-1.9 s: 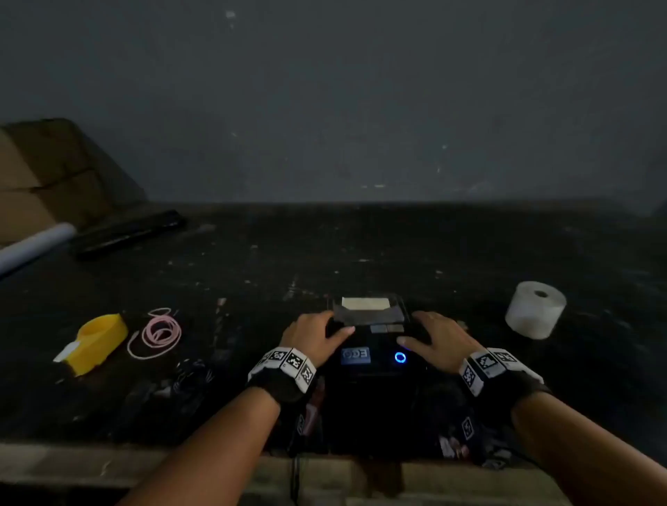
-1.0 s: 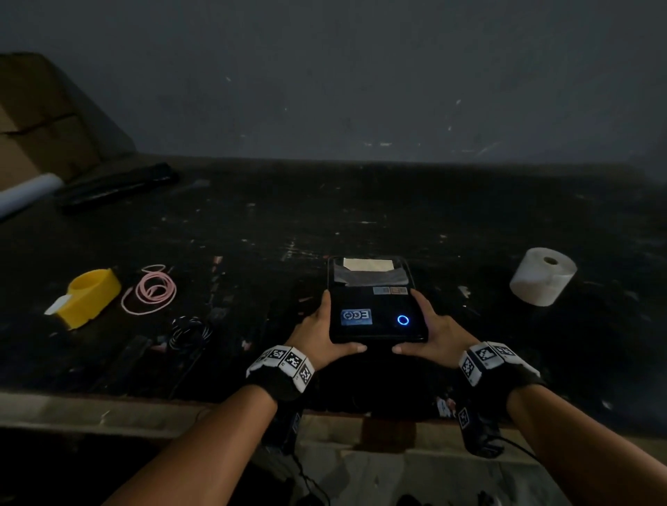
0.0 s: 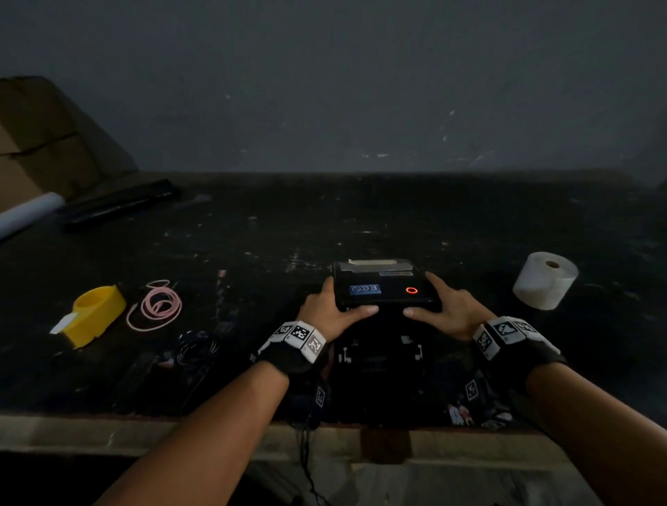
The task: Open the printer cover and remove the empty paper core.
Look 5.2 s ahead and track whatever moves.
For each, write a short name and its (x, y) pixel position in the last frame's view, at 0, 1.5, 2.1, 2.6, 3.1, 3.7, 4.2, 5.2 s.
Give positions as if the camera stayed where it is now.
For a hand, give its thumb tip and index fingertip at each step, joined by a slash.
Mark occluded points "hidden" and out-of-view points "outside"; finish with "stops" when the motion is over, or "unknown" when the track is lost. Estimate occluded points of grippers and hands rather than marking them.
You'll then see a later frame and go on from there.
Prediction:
black printer cover: (381, 286) (372, 220) (372, 232) stops
empty brown cardboard core: hidden (375, 302) (375, 302) (374, 303) (383, 280) (481, 270) (538, 285) (525, 278)
black roll holder spindle: hidden hidden (404, 295) (401, 297) (410, 275) (514, 269) (566, 283) (561, 278)
black holder end plate: hidden hidden hidden (347, 303) (355, 277) (449, 257) (475, 294) hidden
left hand: (376, 308)/(345, 281) (355, 203)/(337, 194) (367, 284)/(354, 276) (354, 301)/(350, 287) (360, 264)/(356, 271) (455, 246)/(455, 259) (486, 289)/(472, 293) (513, 282)/(502, 272)
right hand: (405, 307)/(424, 269) (398, 200)/(397, 193) (407, 292)/(406, 278) (396, 304)/(396, 291) (407, 269)/(400, 268) (516, 260)/(508, 260) (571, 271)/(560, 273) (552, 261)/(542, 265)

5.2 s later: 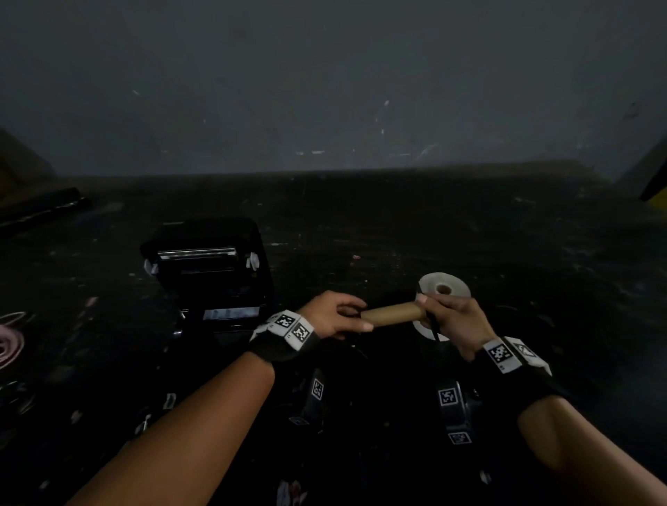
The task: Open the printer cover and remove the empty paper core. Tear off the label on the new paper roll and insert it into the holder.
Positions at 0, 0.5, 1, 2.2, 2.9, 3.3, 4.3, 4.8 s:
empty brown cardboard core: (393, 314) (391, 330) (366, 347) (399, 359) (391, 365) stops
black roll holder spindle: (432, 315) (427, 326) (451, 349) (452, 367) hidden hidden hidden hidden
white paper roll: (442, 298) (442, 298) (442, 298) (442, 298) (440, 305) (436, 305) (402, 254) (391, 259)
left hand: (369, 323)/(369, 306) (366, 344)/(366, 330) (345, 359)/(344, 347) (410, 389)/(407, 381) (419, 326)/(405, 301) (429, 321)/(421, 296) (403, 243)/(382, 226) (387, 250)/(369, 233)
right hand: (418, 295)/(411, 298) (415, 312)/(409, 316) (472, 333)/(466, 335) (460, 353)/(461, 358) (445, 298)/(451, 279) (426, 306)/(431, 275) (428, 231)/(427, 209) (399, 244)/(393, 234)

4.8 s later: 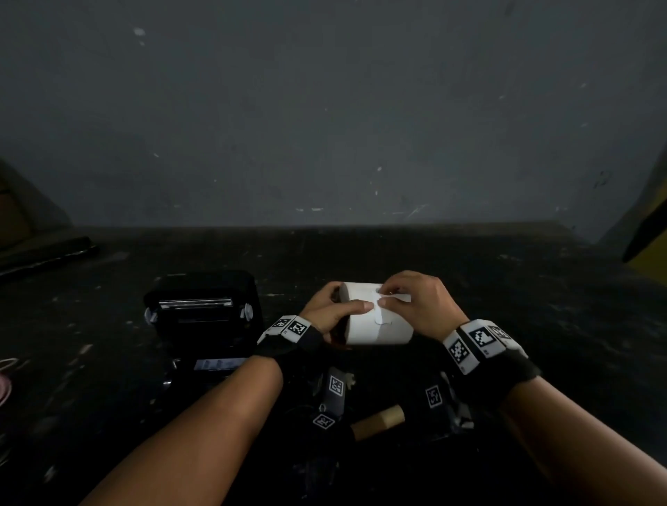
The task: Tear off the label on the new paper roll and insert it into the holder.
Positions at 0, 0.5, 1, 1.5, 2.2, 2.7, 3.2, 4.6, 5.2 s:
black roll holder spindle: hidden hidden hidden hidden hidden hidden (455, 419) (484, 324) (471, 320)
white paper roll: (376, 313) (381, 327) (380, 322) (372, 323) (371, 348) (379, 346) (401, 361) (394, 325) (382, 320)
small white sealing label: (382, 310) (388, 321) (389, 327) (426, 310) (439, 386) stops
left hand: (370, 304)/(355, 288) (374, 316)/(361, 299) (372, 314)/(359, 298) (364, 314)/(352, 299) (368, 342)/(357, 318) (375, 340)/(364, 312) (397, 356)/(391, 326) (382, 321)/(380, 298) (369, 314)/(369, 293)
right hand: (381, 299)/(376, 289) (384, 308)/(378, 297) (395, 322)/(392, 317) (434, 305)/(428, 292) (446, 381)/(438, 377) (458, 384)/(463, 394) (455, 420)/(466, 435) (500, 318)/(509, 320) (487, 315)/(498, 314)

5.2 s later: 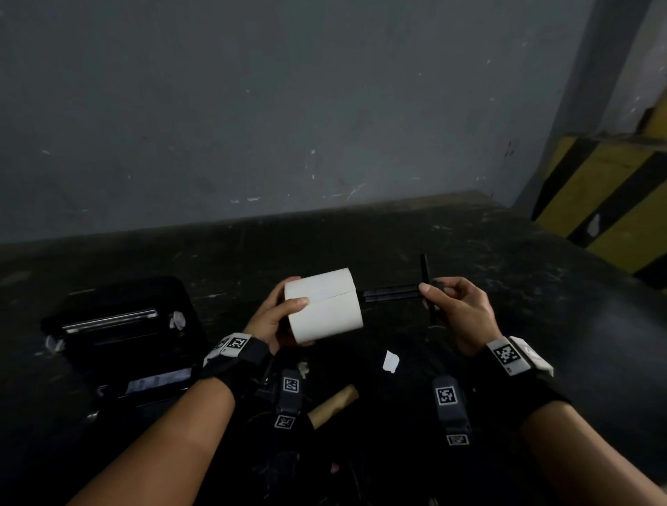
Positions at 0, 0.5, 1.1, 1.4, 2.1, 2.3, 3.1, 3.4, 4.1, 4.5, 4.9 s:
black roll holder spindle: (406, 292) (395, 290) (367, 288) (364, 287) hidden hidden hidden hidden hidden hidden hidden
black holder end plate: hidden hidden hidden hidden hidden hidden hidden hidden (282, 356) (277, 344) (269, 350)
white paper roll: (324, 305) (320, 302) (329, 297) (328, 298) (313, 321) (318, 322) (347, 370) (348, 363) (345, 349) (324, 340) (309, 344)
left hand: (309, 302)/(308, 280) (302, 300)/(307, 279) (312, 295)/(315, 274) (314, 296)/(314, 273) (302, 326)/(291, 292) (286, 313)/(276, 297) (273, 432)/(264, 405) (269, 416)/(266, 418) (285, 355)/(285, 344) (269, 355)/(271, 333) (264, 361)/(266, 337)
right hand: (420, 285)/(429, 282) (404, 284)/(411, 280) (363, 279)/(359, 281) (348, 273)/(355, 280) (319, 304)/(325, 291) (324, 304)/(333, 293) (355, 350)/(360, 345) (352, 344)/(361, 336) (354, 329)/(357, 323) (336, 319)/(333, 316) (319, 323)/(320, 314)

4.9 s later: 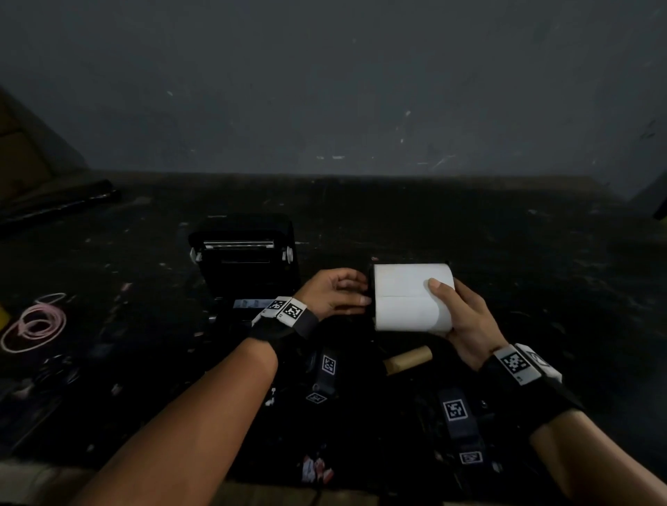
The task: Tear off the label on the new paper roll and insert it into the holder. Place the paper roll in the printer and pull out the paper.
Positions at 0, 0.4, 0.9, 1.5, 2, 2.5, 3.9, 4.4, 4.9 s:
black roll holder spindle: hidden hidden hidden hidden (267, 306) (269, 307) (278, 323) (286, 327) (283, 328)
black holder end plate: (370, 295) (361, 296) (328, 285) (196, 327) (178, 322) (193, 310) (211, 321) (218, 327) (215, 327)
white paper roll: (413, 297) (403, 294) (370, 287) (241, 323) (226, 310) (234, 309) (247, 324) (254, 330) (251, 330)
left hand: (364, 304)/(369, 284) (366, 279)/(370, 277) (345, 288)/(344, 260) (222, 332)/(215, 290) (209, 316)/(208, 288) (216, 314)/(211, 280) (227, 335)/(223, 289) (235, 342)/(230, 297) (234, 340)/(229, 296)
right hand: (430, 279)/(424, 272) (418, 279)/(423, 265) (385, 272)/(389, 259) (244, 309)/(264, 287) (266, 293)/(256, 288) (273, 305)/(270, 304) (283, 326)/(283, 328) (291, 331)/(293, 337) (286, 329)/(291, 337)

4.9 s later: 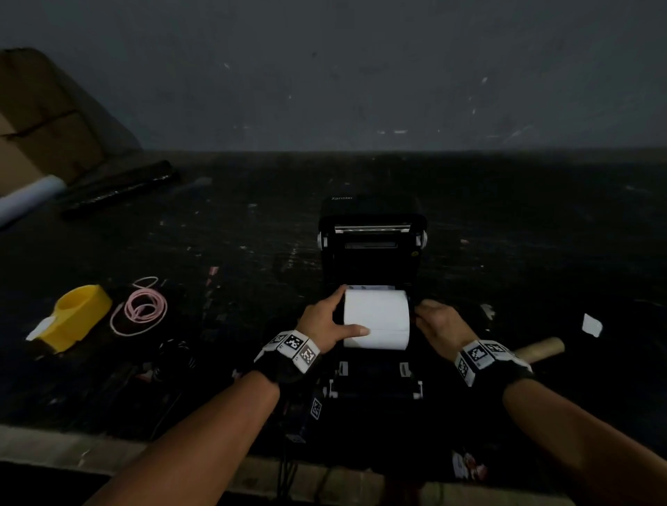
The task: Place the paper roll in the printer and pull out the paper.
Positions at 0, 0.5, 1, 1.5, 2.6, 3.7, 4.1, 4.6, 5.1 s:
left hand: (367, 330)/(346, 283) (364, 334)/(349, 289) (365, 337)/(351, 292) (365, 322)/(341, 296) (356, 346)/(346, 348) (351, 356)/(342, 355) (352, 354)/(343, 354) stops
right hand: (415, 319)/(416, 326) (414, 317)/(416, 323) (393, 321)/(411, 317) (396, 323)/(408, 325) (399, 351)/(405, 352) (396, 351)/(411, 364) (396, 352)/(411, 366) (394, 351)/(407, 362) (397, 353)/(413, 365)

